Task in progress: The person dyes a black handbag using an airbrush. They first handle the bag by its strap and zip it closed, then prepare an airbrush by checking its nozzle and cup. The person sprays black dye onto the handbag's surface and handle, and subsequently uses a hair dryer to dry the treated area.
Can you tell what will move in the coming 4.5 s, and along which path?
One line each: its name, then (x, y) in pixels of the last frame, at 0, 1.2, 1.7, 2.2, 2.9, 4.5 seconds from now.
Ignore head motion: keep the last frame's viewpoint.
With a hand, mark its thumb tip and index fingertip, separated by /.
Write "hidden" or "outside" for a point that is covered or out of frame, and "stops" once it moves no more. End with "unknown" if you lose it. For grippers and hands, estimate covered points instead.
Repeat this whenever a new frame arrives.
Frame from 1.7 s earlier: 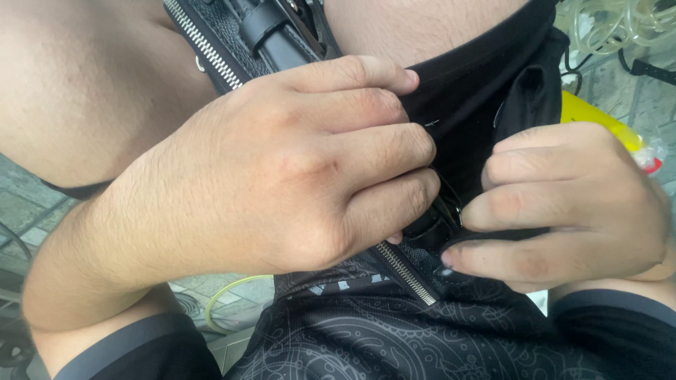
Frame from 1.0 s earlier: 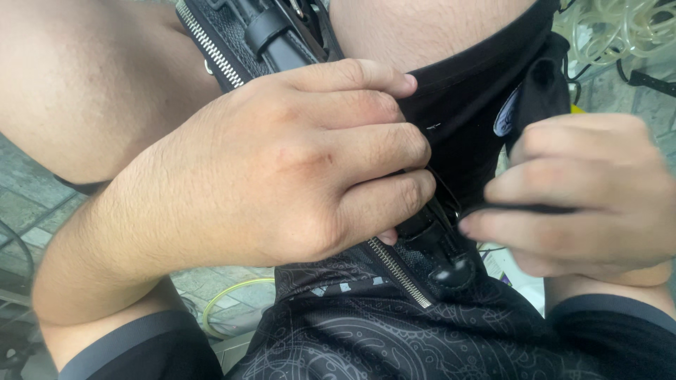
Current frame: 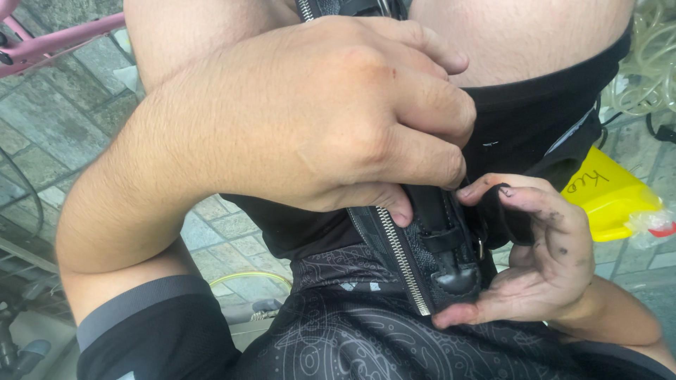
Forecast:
black checkered handbag: (389, 142) (401, 155) (402, 163) (394, 159) (401, 169) (409, 156)
black cloth: (513, 211) (511, 223) (539, 234) (541, 217) (525, 225) (522, 228)
left hand: (405, 227)/(460, 180) (405, 218)/(440, 165) (404, 228)/(419, 185) (408, 257)/(487, 216) (393, 212)/(446, 166) (339, 113)/(409, 19)
right hand: (437, 324)/(514, 193) (451, 332)/(504, 206) (501, 242)/(522, 212) (499, 219)/(529, 199) (483, 223)/(508, 203) (487, 224)/(497, 205)

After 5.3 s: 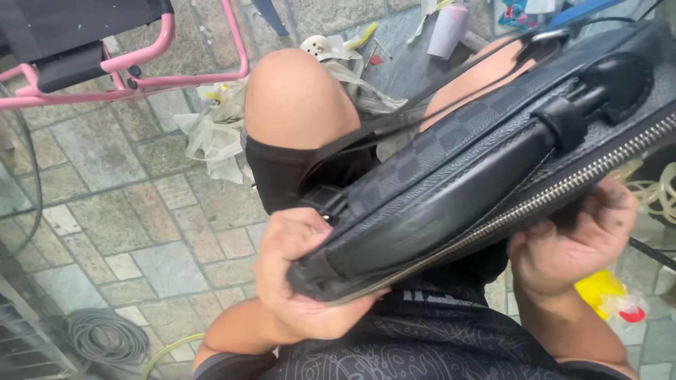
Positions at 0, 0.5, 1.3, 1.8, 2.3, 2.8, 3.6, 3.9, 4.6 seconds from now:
black checkered handbag: (491, 169) (426, 156) (424, 147) (415, 140) (411, 139) (410, 138) (430, 134) (431, 126) (441, 123)
black cloth: (565, 216) (508, 165) (505, 165) (495, 200) (471, 234) (471, 229) (525, 175) (587, 144) (576, 32)
left hand: (379, 276)/(317, 236) (420, 285)/(362, 245) (445, 290)/(406, 225) (437, 275)/(397, 218) (419, 280)/(386, 219) (417, 264)/(387, 215) (431, 244)/(426, 149) (426, 254)/(434, 164) (436, 266)/(460, 171)
right hand: (541, 205)/(598, 183) (480, 148)/(517, 148) (479, 137)/(504, 151) (469, 193)/(525, 174) (432, 242)/(487, 206) (440, 233)/(483, 199) (543, 174)/(569, 155) (613, 104)/(646, 100) (620, 95)/(645, 95)

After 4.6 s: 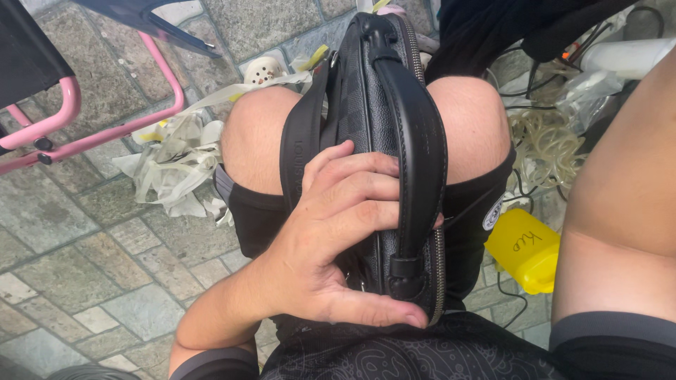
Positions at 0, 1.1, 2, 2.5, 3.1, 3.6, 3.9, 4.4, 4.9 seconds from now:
black checkered handbag: (393, 169) (388, 174) (384, 188) stops
black cloth: (518, 26) (558, 130) (490, 202) (481, 200) (482, 203) (483, 202) (481, 200) stops
left hand: (413, 329)/(421, 223) (405, 334)/(410, 233) (420, 336)/(411, 233) (424, 340)/(408, 236) (417, 345)/(411, 239) (422, 345)/(409, 238) (423, 340)/(406, 235) (419, 337)/(406, 234) (421, 333)/(411, 230)
right hand: (569, 88)/(592, 84) (623, 197)/(617, 182) (456, 286)/(457, 276) (420, 292)/(422, 265) (423, 308)/(421, 278) (420, 298)/(419, 271) (418, 292)/(418, 271) (420, 300)/(418, 272) (421, 306)/(416, 276)

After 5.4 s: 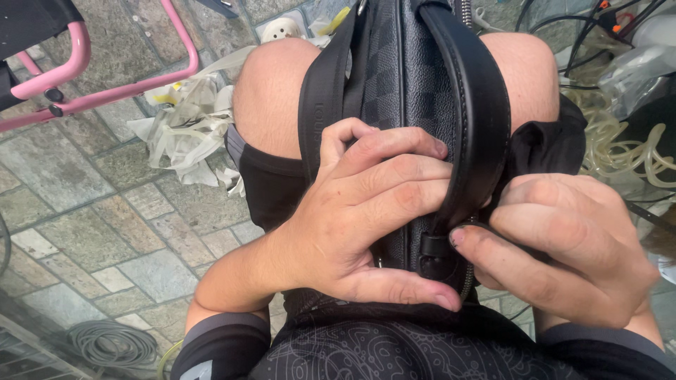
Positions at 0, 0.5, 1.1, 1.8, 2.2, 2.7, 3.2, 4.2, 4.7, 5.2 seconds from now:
black cloth: (547, 151) (551, 150) (547, 150) (554, 152) (552, 153) (554, 164) (532, 167) (537, 176) (539, 176) (546, 176)
left hand: (454, 308)/(456, 190) (448, 304)/(454, 189) (438, 308)/(450, 195) (435, 318)/(447, 196) (436, 321)/(445, 201) (440, 311)/(424, 237) (427, 292)/(417, 241) (436, 296)/(430, 238) (428, 295)/(425, 239) (428, 294)/(425, 237)
right hand: (461, 273)/(454, 241) (457, 271)/(457, 237) (460, 263)/(446, 237) (465, 279)/(462, 249) (511, 265)/(520, 234) (556, 245)/(618, 195) (501, 238)/(516, 235) (459, 247)/(482, 245) (479, 241)/(486, 237) (469, 252)/(473, 249)

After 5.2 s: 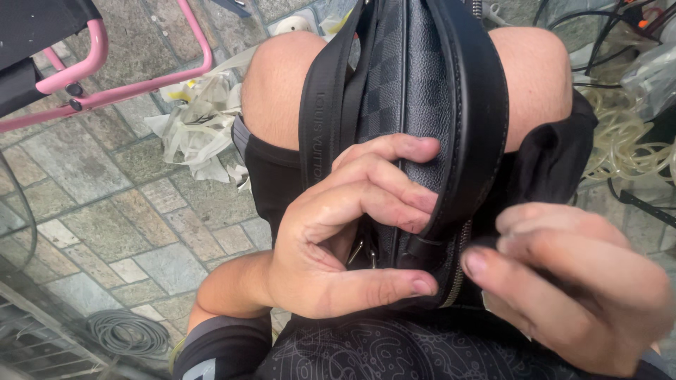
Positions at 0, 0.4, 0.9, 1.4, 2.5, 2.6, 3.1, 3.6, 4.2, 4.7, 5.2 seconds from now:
black checkered handbag: (425, 132) (413, 129) (397, 121) (387, 120) (382, 88) (382, 88) (382, 88) (422, 123) stops
black cloth: (547, 169) (551, 149) (523, 154) (493, 178) (583, 223) (575, 219) (566, 258) (541, 226) (536, 209) (522, 202) (561, 218)
left hand: (422, 289)/(419, 231) (408, 290)/(399, 233) (396, 297)/(358, 210) (396, 292)/(343, 204) (496, 337)/(546, 334) (487, 325)/(547, 327) (466, 299)/(510, 285) (394, 127)/(438, 155) (389, 197)/(438, 168) (373, 224)/(438, 167) (344, 236)/(417, 171)
right hand: (467, 248)/(470, 244) (478, 232)/(479, 224) (516, 193)/(542, 180) (486, 177)/(519, 167) (575, 177)/(635, 171) (590, 192)/(663, 175) outside/(673, 271) (514, 227)/(496, 198) (502, 239)/(503, 220) (485, 224)/(531, 192) (519, 217)/(554, 210)

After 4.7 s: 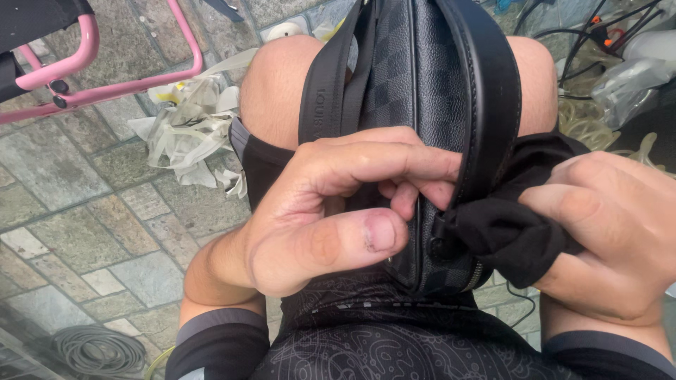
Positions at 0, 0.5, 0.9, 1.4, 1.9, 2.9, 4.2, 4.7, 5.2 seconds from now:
black checkered handbag: (435, 129) (435, 129) (422, 131) (435, 129) (431, 116) (431, 116) (431, 116) (447, 137) (445, 146)
black cloth: (515, 211) (550, 227) (544, 215) (573, 188) (627, 236) (635, 69) hidden (592, 173) (595, 216)
left hand: (383, 229)/(443, 176) (357, 240)/(424, 180) (412, 290)/(434, 175) (441, 287)/(419, 191) (474, 200)/(507, 150) (472, 61)/(463, 4) (310, 111)/(286, 72) (418, 267)/(405, 196) (458, 300)/(463, 203)
right hand: (481, 232)/(523, 202) (512, 226)/(544, 219) (489, 246)/(512, 227) (600, 224)/(550, 171) (601, 251)/(611, 208) outside unknown

